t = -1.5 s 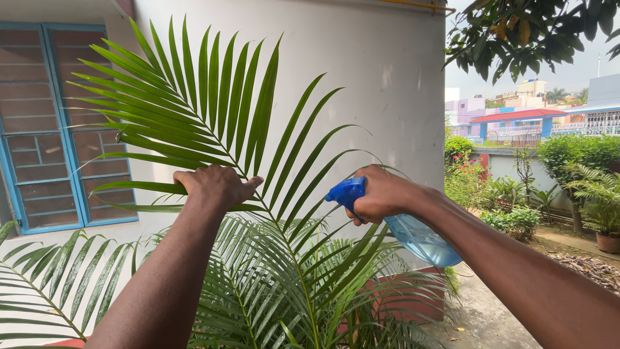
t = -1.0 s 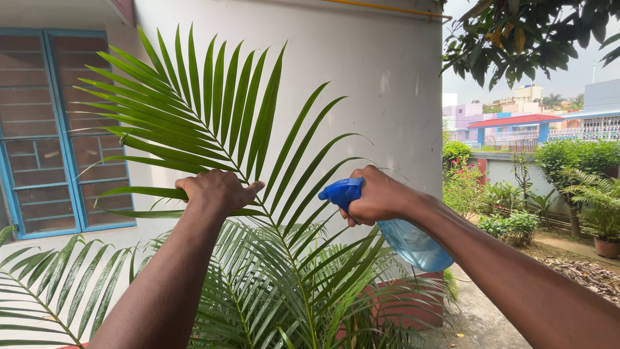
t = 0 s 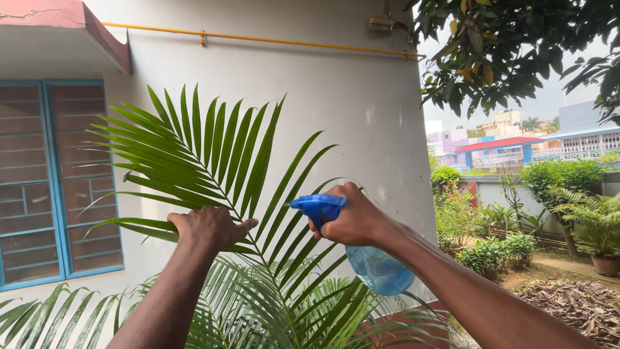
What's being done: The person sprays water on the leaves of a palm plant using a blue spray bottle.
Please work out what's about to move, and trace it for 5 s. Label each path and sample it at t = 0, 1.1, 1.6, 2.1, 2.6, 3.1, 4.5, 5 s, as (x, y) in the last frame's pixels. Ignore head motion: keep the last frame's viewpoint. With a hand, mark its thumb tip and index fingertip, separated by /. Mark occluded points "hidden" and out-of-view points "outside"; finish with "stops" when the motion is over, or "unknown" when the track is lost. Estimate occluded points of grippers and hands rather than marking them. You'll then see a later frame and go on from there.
blue spray bottle: (363, 250) (353, 239) (356, 245) (352, 236) (373, 230) (372, 234) (360, 225) (369, 225)
left hand: (257, 221)/(219, 242) (257, 204)/(223, 245) (235, 200)/(223, 232) (222, 211)/(215, 214) (229, 206)/(228, 195) (229, 202)/(229, 194) (232, 200)/(233, 192) (234, 207)/(235, 192)
right hand: (327, 228)/(320, 230) (324, 210)/(303, 206) (325, 216)/(306, 214) (323, 205)/(308, 193) (348, 201)/(335, 194) (340, 212)/(325, 202) (347, 200)/(329, 186) (352, 198)/(340, 187)

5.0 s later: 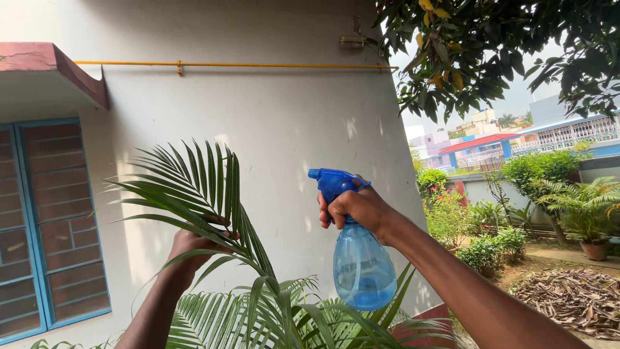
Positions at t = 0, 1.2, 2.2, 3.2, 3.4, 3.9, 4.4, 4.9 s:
blue spray bottle: (356, 244) (371, 254) (373, 260) (370, 262) (373, 257) (386, 261) stops
right hand: (337, 219)/(325, 209) (340, 231)/(325, 227) (344, 239)/(329, 232) (338, 240)/(322, 235) (339, 229)/(328, 226) (344, 243)/(340, 243) (351, 250)/(340, 249) (348, 253)/(338, 252)

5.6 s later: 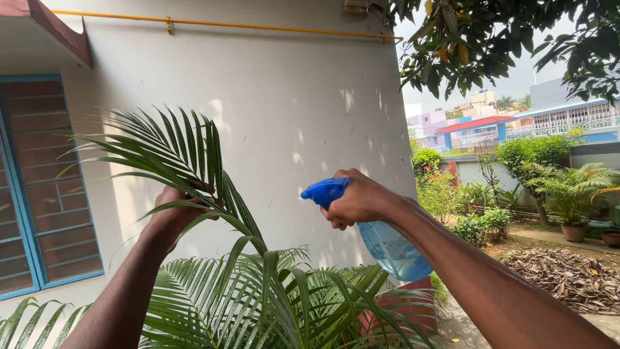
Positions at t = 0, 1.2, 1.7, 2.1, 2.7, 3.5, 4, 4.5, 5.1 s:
blue spray bottle: (378, 233) (379, 241) (379, 243) (386, 251) (394, 258) (383, 253) (382, 252) (377, 249) (378, 241)
green palm frond: (205, 193) (197, 198) (197, 200) (188, 203) (181, 210) (182, 207) stops
left hand: (217, 204)/(208, 191) (199, 201)/(200, 200) (200, 204)/(201, 202) (188, 206)/(179, 204) (179, 206)/(176, 206) (183, 207)/(177, 207) (186, 206)/(176, 209) (187, 203)/(184, 205) (186, 205)/(185, 203)
right hand: (329, 216)/(332, 217) (294, 219)/(335, 235) (305, 182)/(322, 215) (317, 210)/(334, 248) (322, 217)/(339, 258) (315, 192)/(320, 236) (315, 193)/(324, 237) (315, 182)/(318, 227) (318, 172)/(324, 214)

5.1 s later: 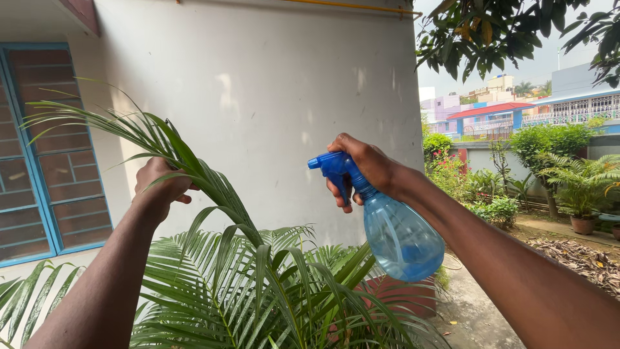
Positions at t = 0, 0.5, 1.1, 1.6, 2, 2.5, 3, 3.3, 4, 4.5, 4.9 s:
blue spray bottle: (388, 219) (388, 222) (377, 217) (376, 210) (376, 217) (378, 197) (371, 203) (378, 208) (370, 217) stops
green palm frond: (192, 175) (194, 174) (207, 166) (227, 160) (228, 148) (233, 169) (228, 173) (214, 172) (221, 173) (228, 178) (221, 187)
left hand: (193, 176)/(193, 174) (193, 178)/(194, 175) (214, 169)/(209, 166) (222, 176)/(229, 159) (233, 162)/(234, 146) (223, 162)/(191, 148) (227, 165)/(177, 158) (217, 175)/(174, 160) (221, 181)/(176, 155) (230, 184)/(184, 149) (222, 201)/(161, 157)
right hand: (330, 146)/(335, 190) (326, 155)/(334, 197) (312, 145)/(323, 188) (299, 170)/(325, 188) (296, 177)/(324, 195) (298, 150)/(321, 171) (300, 141)/(311, 169) (290, 151)/(316, 178) (276, 158)/(310, 182) (276, 160)/(307, 183) (274, 170)/(303, 188)

